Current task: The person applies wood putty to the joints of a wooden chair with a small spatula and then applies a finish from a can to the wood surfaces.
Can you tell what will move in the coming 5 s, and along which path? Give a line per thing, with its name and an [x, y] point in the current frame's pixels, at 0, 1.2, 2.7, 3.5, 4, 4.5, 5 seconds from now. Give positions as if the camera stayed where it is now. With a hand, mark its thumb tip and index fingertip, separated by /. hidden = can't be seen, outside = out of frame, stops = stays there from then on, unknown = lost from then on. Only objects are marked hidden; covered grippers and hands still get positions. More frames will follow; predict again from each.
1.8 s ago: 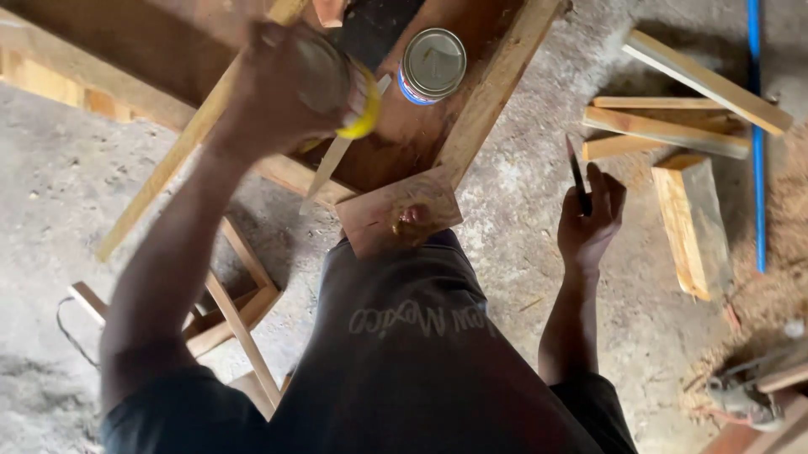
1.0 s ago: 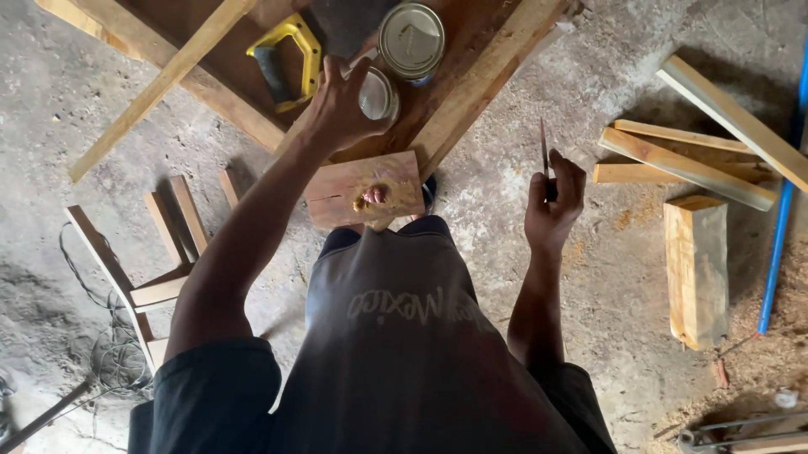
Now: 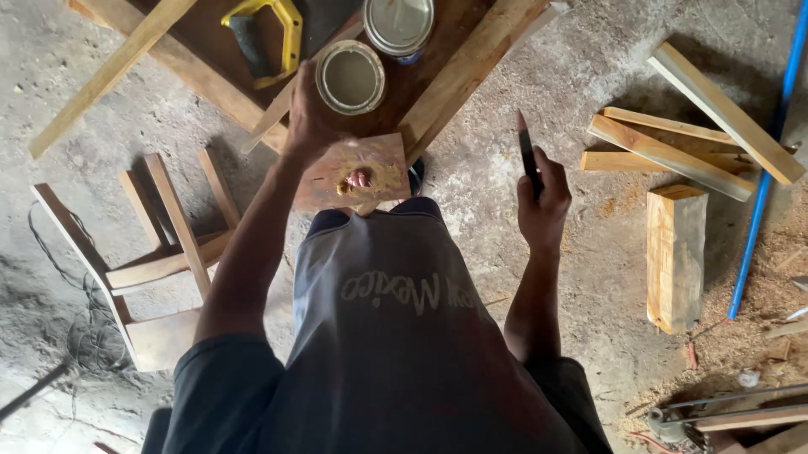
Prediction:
yellow can of putty: [350, 79] [296, 187] [293, 195] [286, 191] [279, 186] stops
black-handled putty knife: [528, 154] [383, 182] [326, 212] [325, 209] [321, 206] [324, 206] [366, 201]
left hand: [367, 128]/[317, 52] [317, 217]/[275, 153] [318, 218]/[285, 169] [317, 212]/[268, 165] [311, 210]/[252, 158] [312, 208]/[256, 155] [313, 212]/[251, 159]
right hand: [526, 176]/[536, 147] [404, 191]/[402, 175] [323, 216]/[327, 205] [328, 222]/[336, 208] [334, 229]/[340, 218] [333, 231]/[348, 216] [368, 221]/[376, 202]

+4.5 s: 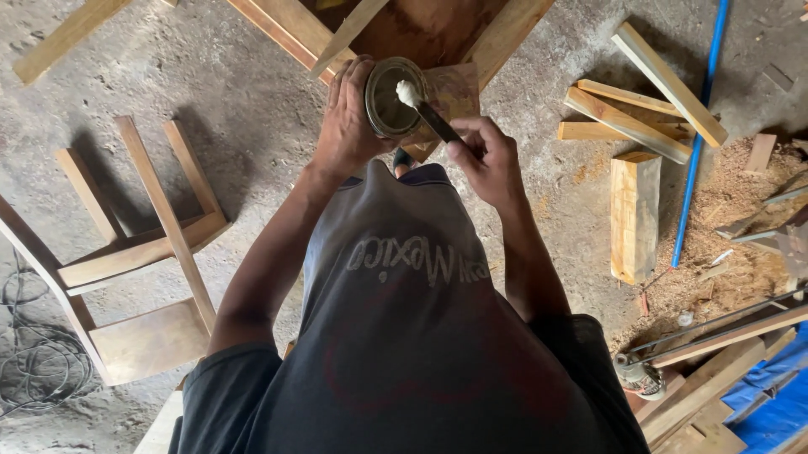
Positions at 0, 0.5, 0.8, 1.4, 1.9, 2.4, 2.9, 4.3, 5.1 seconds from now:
yellow can of putty: [389, 97] [391, 96] [396, 95] [395, 92] [401, 94] [397, 103] [404, 114] [396, 98] [386, 100]
black-handled putty knife: [436, 121] [471, 119] [461, 126] [467, 125] [469, 129] [499, 123] hidden [476, 118] [473, 129]
left hand: [404, 132]/[368, 60] [411, 134]/[369, 61] [412, 130]/[371, 57] [411, 127]/[368, 57] [410, 127]/[376, 57] [409, 136]/[380, 69] [411, 147]/[406, 85] [408, 134]/[374, 61] [408, 135]/[358, 61]
right hand: [450, 146]/[458, 132] [472, 141]/[481, 120] [467, 146]/[471, 131] [479, 153]/[474, 133] [477, 153]/[472, 137] [515, 146]/[521, 129] [436, 136]/[441, 120] [485, 143]/[487, 128] [483, 157]/[481, 134]

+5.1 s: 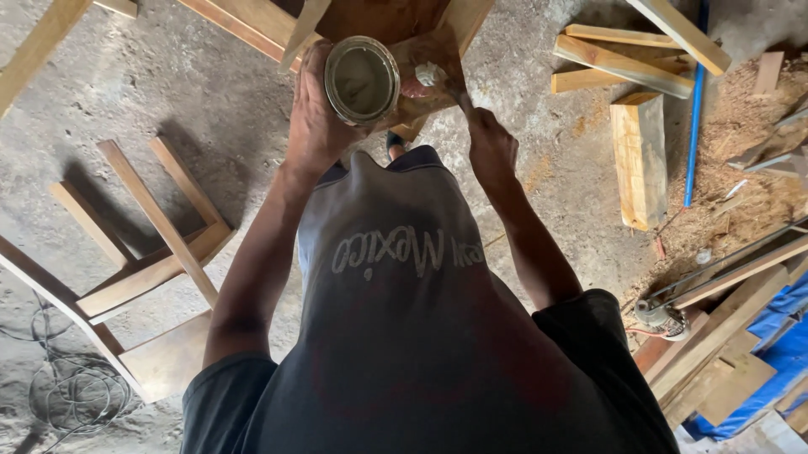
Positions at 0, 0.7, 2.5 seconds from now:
yellow can of putty: [360, 81] [359, 23] outside
black-handled putty knife: [458, 96] [546, 98] outside
left hand: [390, 115]/[323, 44] [385, 65]/outside outside
right hand: [474, 123]/[467, 100] [542, 125]/[548, 101] [633, 7]/outside

